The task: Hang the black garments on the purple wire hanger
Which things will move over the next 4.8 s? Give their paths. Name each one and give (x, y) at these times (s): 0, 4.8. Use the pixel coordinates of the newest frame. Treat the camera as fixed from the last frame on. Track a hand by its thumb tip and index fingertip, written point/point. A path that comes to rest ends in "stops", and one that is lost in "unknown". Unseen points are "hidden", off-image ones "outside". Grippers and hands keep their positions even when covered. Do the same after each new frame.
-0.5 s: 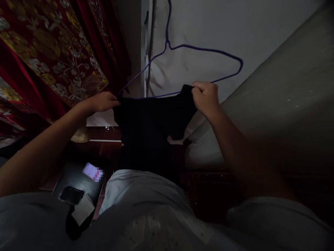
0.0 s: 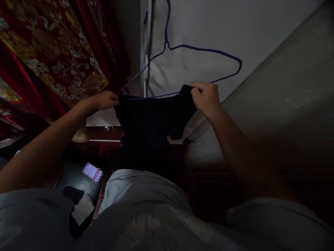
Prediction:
black garment: (150, 127) (149, 106)
purple wire hanger: (172, 67) (148, 68)
left hand: (120, 105)/(117, 109) (145, 138)/(147, 135)
right hand: (192, 90)/(196, 96) (174, 103)/(169, 109)

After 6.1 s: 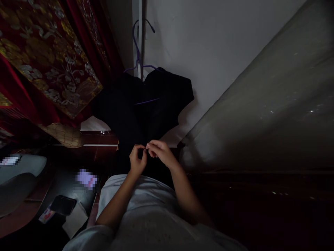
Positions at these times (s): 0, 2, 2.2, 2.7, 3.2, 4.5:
black garment: (143, 109) (158, 129) (150, 146) (143, 151) (152, 135) (140, 128)
purple wire hanger: (141, 74) (141, 74) (141, 74) (141, 74) (141, 74) (155, 77)
right hand: (146, 144)/(147, 150) (185, 128)/(184, 132) (172, 127)/(173, 126) (150, 140)/(150, 141) (177, 109)/(186, 107) (166, 96)/(176, 104)

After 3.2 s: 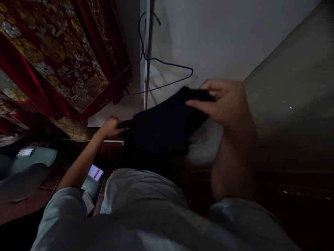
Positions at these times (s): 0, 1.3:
black garment: (157, 130) (145, 123)
purple wire hanger: (147, 73) (162, 70)
left hand: (129, 129)/(123, 130) (109, 109)/(113, 108)
right hand: (183, 104)/(192, 101) (172, 91)/(182, 99)

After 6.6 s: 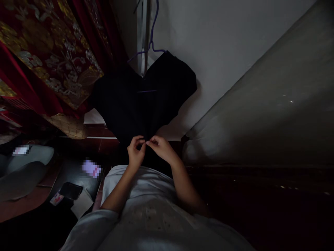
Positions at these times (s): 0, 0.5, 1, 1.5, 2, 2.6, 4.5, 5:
black garment: (144, 103) (144, 103) (145, 101) (141, 102) (148, 103) (148, 106) (149, 141) (156, 127)
left hand: (145, 143)/(143, 137) (145, 144)/(143, 137) (144, 142)/(142, 138) (140, 140)/(140, 136) (154, 87)/(145, 70) (151, 80)/(151, 65) unknown
right hand: (146, 142)/(148, 144) (148, 142)/(148, 145) (146, 138)/(146, 141) (154, 70)/(155, 78) (154, 71)/(157, 79) (155, 63)/(157, 74) (144, 130)/(145, 126) (182, 87)/(187, 94)

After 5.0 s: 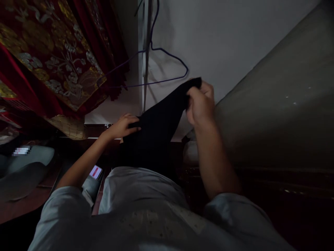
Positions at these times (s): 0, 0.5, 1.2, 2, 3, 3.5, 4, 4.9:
black garment: (157, 128) (155, 124) (152, 122) (156, 122) (158, 108) (156, 103) (165, 98) (152, 88)
purple wire hanger: (149, 66) (149, 66) (173, 60) (176, 60) (151, 60) (151, 57) (124, 42) (112, 83)
left hand: (142, 130)/(140, 128) (133, 141)/(121, 137) (112, 97)/(107, 103) (113, 98)/(113, 101) (123, 74)/(123, 70) (121, 66)/(119, 64) (110, 38)/(119, 41) (99, 81)/(87, 57)
right hand: (183, 89)/(188, 95) (160, 70)/(162, 80) (178, 86)/(189, 93) (181, 87)/(195, 95) unknown

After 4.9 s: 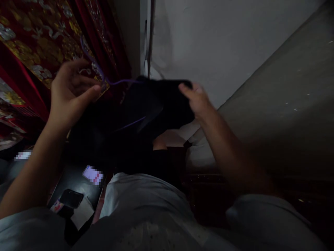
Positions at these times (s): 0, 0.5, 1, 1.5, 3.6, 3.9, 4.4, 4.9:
black garment: (155, 96) (150, 92) (155, 105) (153, 107) (149, 108) (157, 117) (154, 146) (159, 146)
purple wire hanger: (116, 91) (145, 56) (149, 75) stops
left hand: (106, 91)/(96, 69) (136, 128)/(140, 110) (143, 137)/(142, 136) (147, 147)/(143, 141) (103, 121)/(110, 127) (131, 124)/(130, 126) (150, 122)/(150, 122) (152, 159)/(145, 163)

